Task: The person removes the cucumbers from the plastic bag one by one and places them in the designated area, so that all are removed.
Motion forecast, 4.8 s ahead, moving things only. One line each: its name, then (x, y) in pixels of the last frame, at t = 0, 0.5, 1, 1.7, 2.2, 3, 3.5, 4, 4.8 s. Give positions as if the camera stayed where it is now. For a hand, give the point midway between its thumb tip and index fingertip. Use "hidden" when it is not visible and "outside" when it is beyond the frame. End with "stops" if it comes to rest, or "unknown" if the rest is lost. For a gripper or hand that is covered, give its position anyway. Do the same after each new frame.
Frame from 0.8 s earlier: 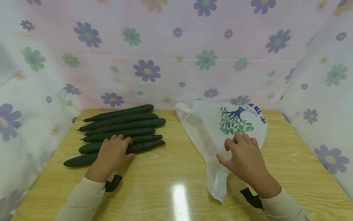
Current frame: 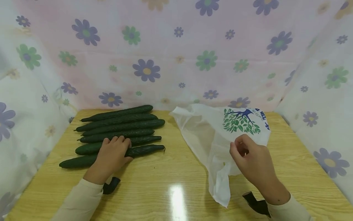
white plastic bag with tree print: (223, 136) (223, 137) (223, 136) (223, 136) (222, 136) (222, 136) (225, 131) (224, 131) (232, 133)
dark green cucumber: (113, 156) (114, 155) (116, 155) (123, 155) (131, 154) (171, 147) (190, 148) (208, 146) (217, 151)
left hand: (133, 157) (135, 155) (132, 157) (132, 157) (143, 154) (181, 149) (197, 150) (216, 145) (225, 152)

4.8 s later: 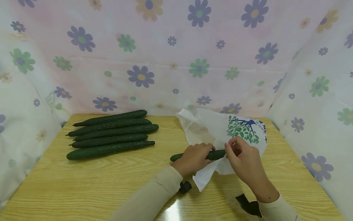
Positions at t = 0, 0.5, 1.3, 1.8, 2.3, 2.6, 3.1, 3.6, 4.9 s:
left hand: (217, 156) (210, 154) (178, 150) (160, 144) (149, 142) (144, 142) (140, 142) (138, 144) (132, 147)
right hand: (230, 147) (232, 153) stops

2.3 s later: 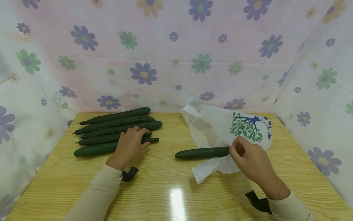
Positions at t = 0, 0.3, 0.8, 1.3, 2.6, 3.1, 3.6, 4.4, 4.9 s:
dark green cucumber: (115, 146) (115, 146) (116, 147) (116, 147) (116, 146) (117, 146) (126, 144) (133, 145) (134, 145)
left hand: (153, 139) (148, 139) (144, 139) (142, 141) (136, 144) (137, 144) (144, 142) (152, 145) (146, 145)

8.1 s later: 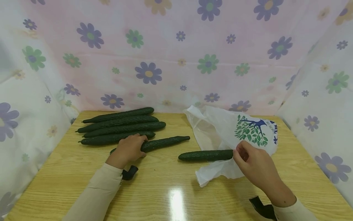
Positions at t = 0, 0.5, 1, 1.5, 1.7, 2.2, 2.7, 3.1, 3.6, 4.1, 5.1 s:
dark green cucumber: (150, 145) (151, 146) (152, 146) (155, 145) (155, 145) (158, 143) (164, 142) (169, 142) (174, 143) (178, 143) (210, 136)
left hand: (150, 149) (148, 150) (149, 151) (152, 151) (152, 149) (154, 147) (160, 146) (165, 146) (168, 147) (172, 147) (203, 141)
right hand: (239, 153) (238, 154) (238, 154) (238, 154) (238, 154) (238, 153) (239, 152) (239, 150) (243, 148) (244, 147) (249, 148)

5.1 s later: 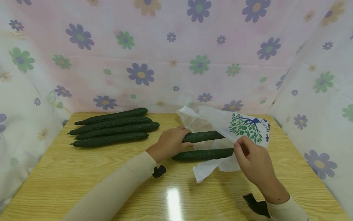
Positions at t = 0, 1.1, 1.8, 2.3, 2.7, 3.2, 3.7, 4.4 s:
dark green cucumber: (201, 136) (217, 144) stops
left hand: (196, 141) (216, 146) (207, 145) (167, 135) (134, 135) (116, 142) (114, 145) (112, 146)

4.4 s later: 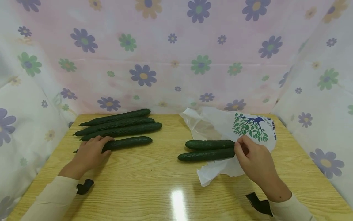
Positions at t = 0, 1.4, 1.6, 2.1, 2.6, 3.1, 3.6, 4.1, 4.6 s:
dark green cucumber: (115, 145) (116, 149) (116, 147) (123, 139) (139, 135) (160, 134) (177, 135) (192, 137) (208, 133)
left hand: (116, 147) (112, 153) (112, 152) (120, 142) (136, 139) (158, 136) (175, 138) (188, 140) (206, 134)

